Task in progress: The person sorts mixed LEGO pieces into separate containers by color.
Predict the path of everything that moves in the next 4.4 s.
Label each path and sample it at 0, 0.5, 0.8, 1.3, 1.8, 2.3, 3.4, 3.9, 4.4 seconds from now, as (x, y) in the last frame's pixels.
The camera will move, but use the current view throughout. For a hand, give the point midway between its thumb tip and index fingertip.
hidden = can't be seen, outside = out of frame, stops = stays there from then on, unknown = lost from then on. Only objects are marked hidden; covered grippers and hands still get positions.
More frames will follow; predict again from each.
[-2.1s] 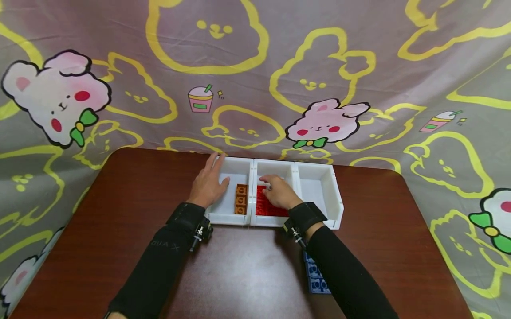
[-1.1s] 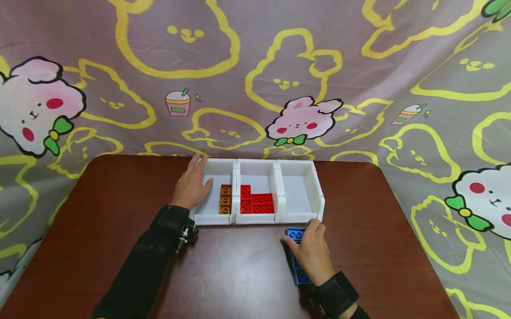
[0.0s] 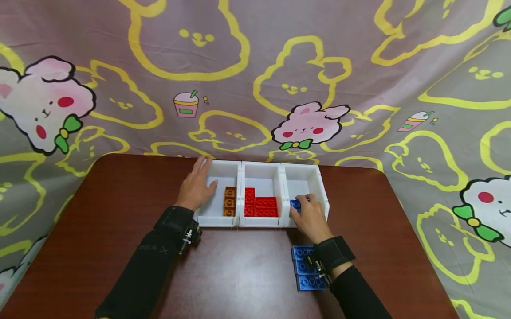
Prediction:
blue LEGO brick: (303, 253) (303, 253) (303, 253) (301, 252) (302, 237) (298, 197) (296, 203) stops
blue LEGO brick: (305, 267) (305, 267) (305, 267) (305, 267) (305, 267) (305, 267) (305, 267) (302, 266) (306, 228)
right hand: (290, 204) (288, 208) (289, 208) (295, 239) (294, 234) (291, 196) (292, 206) (294, 261) (298, 225)

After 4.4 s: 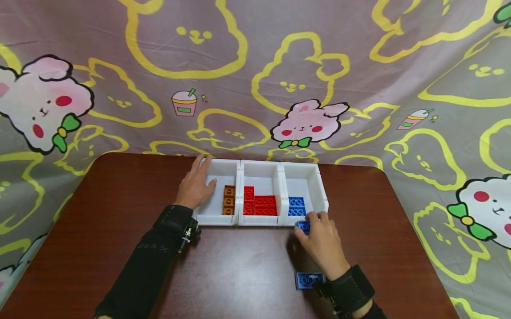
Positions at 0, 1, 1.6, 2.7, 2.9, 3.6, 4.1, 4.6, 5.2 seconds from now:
blue LEGO brick: (305, 227) (293, 189) (295, 193) stops
blue LEGO brick: (309, 280) (309, 280) (309, 280) (305, 251) (305, 250) (300, 249) (306, 201) (295, 179) (294, 183)
right hand: (297, 224) (285, 187) (294, 206) (296, 264) (296, 258) (290, 245) (296, 199) (287, 177) (282, 180)

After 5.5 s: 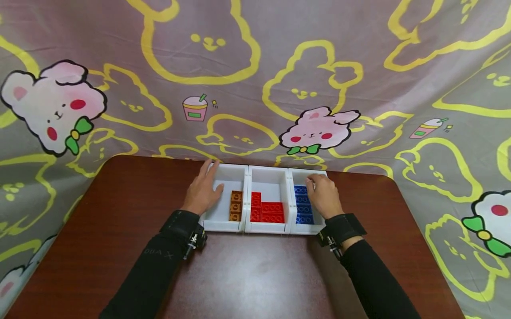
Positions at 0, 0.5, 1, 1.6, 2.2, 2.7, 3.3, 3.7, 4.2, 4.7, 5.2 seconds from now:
left hand: (215, 172) (217, 173) (228, 191) (232, 194) (233, 185) (235, 190) (235, 189) (235, 187) (230, 194) (230, 206) (230, 205)
right hand: (303, 180) (318, 180) stops

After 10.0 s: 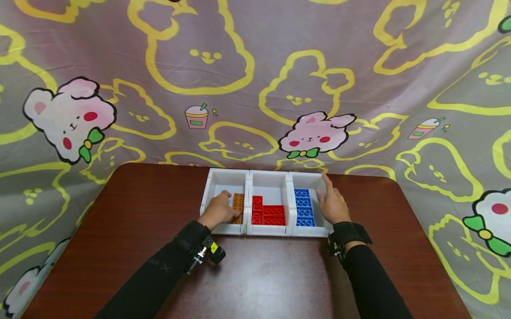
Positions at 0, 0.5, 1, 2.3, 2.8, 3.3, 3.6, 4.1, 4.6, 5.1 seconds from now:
left hand: (230, 205) (227, 208) (235, 198) (218, 175) stops
right hand: (317, 183) (317, 183) (318, 184) (314, 183) (299, 195) (301, 190) (303, 186) (300, 181) (300, 183) (299, 189)

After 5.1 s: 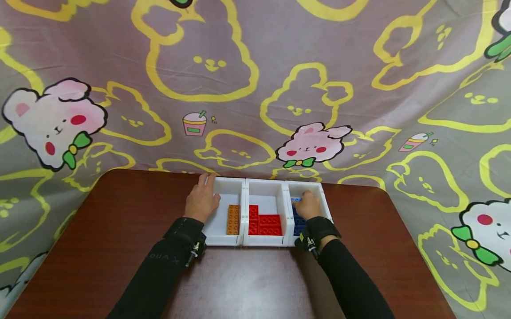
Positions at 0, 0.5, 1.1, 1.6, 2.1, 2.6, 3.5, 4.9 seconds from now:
right hand: (294, 198) (293, 198) (299, 196) (297, 202) (300, 199) (298, 196) (298, 206) (300, 209)

